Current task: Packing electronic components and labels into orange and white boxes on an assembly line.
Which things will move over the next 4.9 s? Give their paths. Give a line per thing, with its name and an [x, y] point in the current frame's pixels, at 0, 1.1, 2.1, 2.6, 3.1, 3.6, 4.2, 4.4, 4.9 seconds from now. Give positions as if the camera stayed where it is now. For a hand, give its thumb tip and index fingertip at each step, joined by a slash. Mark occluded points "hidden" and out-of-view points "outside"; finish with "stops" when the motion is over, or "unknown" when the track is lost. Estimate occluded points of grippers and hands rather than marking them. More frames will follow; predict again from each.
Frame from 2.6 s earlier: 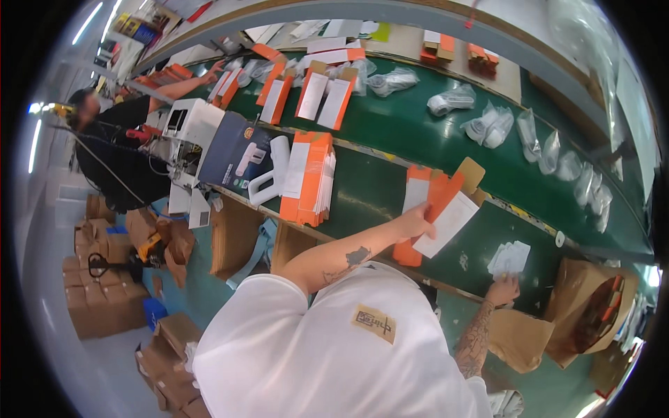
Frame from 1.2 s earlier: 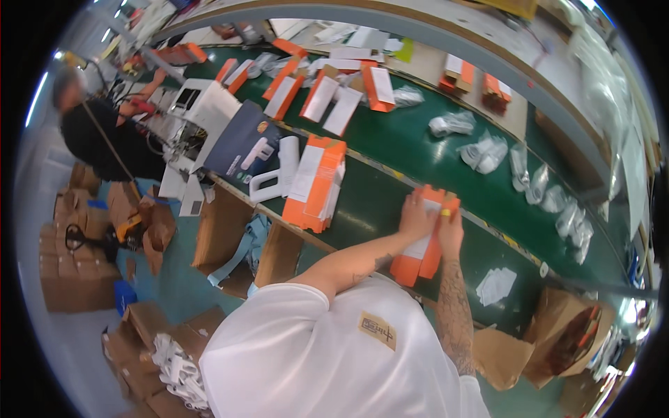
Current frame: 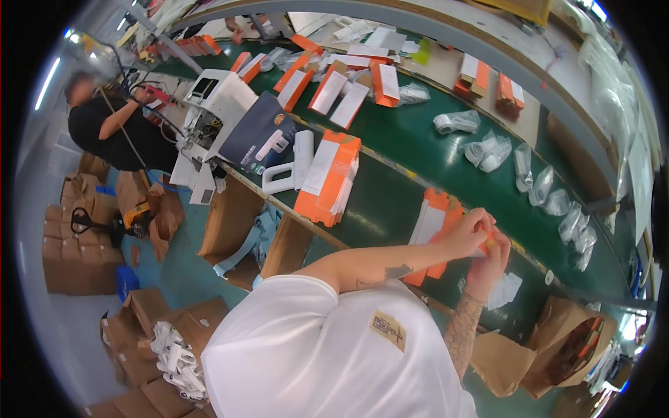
orange and white box: [483, 240] [460, 244] [472, 138] stops
orange and white box: [433, 225] [433, 225] [433, 244] [472, 258] [491, 261] [514, 257] [471, 245] [475, 256] [479, 261]
left hand: [481, 235]/[487, 227] [432, 254]/[438, 224] [436, 210]/[422, 194] [469, 213]/[468, 204] [479, 228]/[490, 214] [487, 222]/[495, 214] [441, 240]/[444, 217] [444, 252]/[448, 225] [444, 255]/[447, 226]
right hand: [492, 244]/[498, 234] [509, 273]/[515, 268] [442, 218]/[459, 214] [489, 226]/[494, 222] [492, 241]/[497, 224] [498, 241]/[507, 230] [499, 303]/[506, 299] [500, 300]/[506, 296] [504, 305]/[507, 302]

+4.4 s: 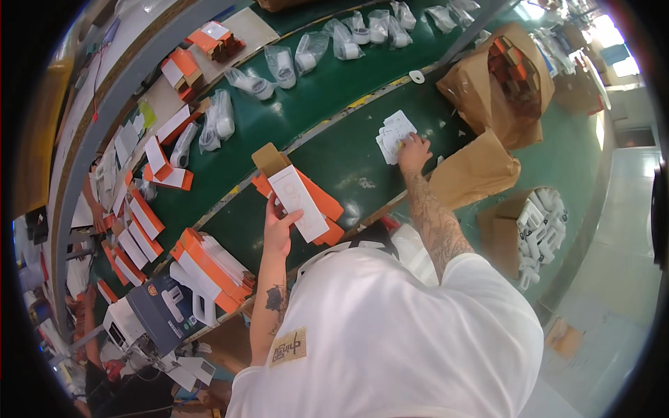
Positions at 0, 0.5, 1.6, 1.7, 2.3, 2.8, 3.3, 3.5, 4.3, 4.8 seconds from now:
orange and white box: [296, 202] [298, 203] [154, 183] stops
orange and white box: [319, 201] [319, 201] [319, 201] [305, 195] [304, 177] [306, 168] [321, 141] [322, 153] [309, 172] [221, 159]
left hand: [299, 212]/[279, 191] [302, 213]/[280, 192] [252, 181]/[237, 186] [281, 182]/[265, 187] [284, 159]/[287, 148] [304, 163]/[298, 139] [304, 153]/[295, 141] [306, 156]/[319, 152] [323, 205]/[295, 178] [240, 179]/[217, 172]
right hand: [404, 149]/[404, 139] [412, 147]/[411, 141] [303, 163]/[307, 145] [297, 174]/[301, 153] [319, 144]/[317, 135] [324, 152]/[310, 139] [326, 147]/[317, 132] [331, 143]/[322, 135] [322, 144]/[317, 140] [323, 100]/[312, 98]

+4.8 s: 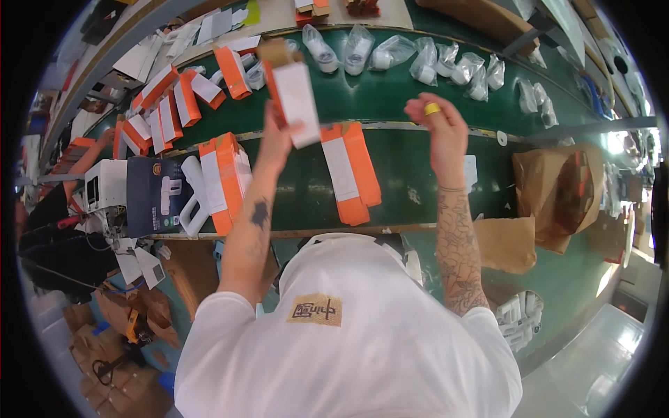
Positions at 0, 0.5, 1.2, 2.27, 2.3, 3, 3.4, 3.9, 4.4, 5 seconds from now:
orange and white box: [294, 96] [221, 97] stops
orange and white box: [349, 169] [348, 167] [383, 153] [387, 166] [384, 168] [359, 161] [373, 181] [304, 76] [287, 88] [287, 88]
orange and white box: hidden hidden [343, 160] [343, 160] [343, 160] [343, 160] [343, 160] [343, 160] [368, 162] [388, 172]
left hand: [299, 125]/[280, 105] [348, 148]/[333, 141] [384, 140]/[383, 123] [374, 139]/[384, 138] [377, 147]/[387, 146] [352, 193]/[344, 160] [376, 203]/[363, 172] [318, 113]/[293, 107] [371, 144]/[358, 132] [392, 138]/[389, 124]
right hand: [422, 105]/[412, 97] [360, 138]/[371, 134] [400, 145]/[403, 127] [401, 145]/[394, 134] [401, 146]/[394, 135] [452, 155]/[457, 147] [397, 172]/[390, 169] [387, 141]/[393, 130] [388, 133]/[396, 130] [421, 145]/[414, 137]

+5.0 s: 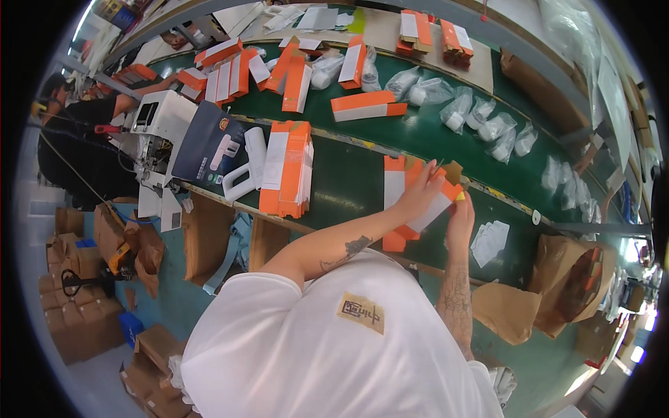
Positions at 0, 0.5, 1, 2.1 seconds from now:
orange and white box: [433, 202] [446, 206] [459, 205] [411, 191]
left hand: [441, 178]/[441, 167] [442, 186]/[452, 167] [448, 197]/[456, 182] [403, 198]/[390, 176]
right hand: [461, 192]/[456, 185] [459, 191]/[460, 173] [459, 202]/[460, 189] [485, 259]/[492, 255]

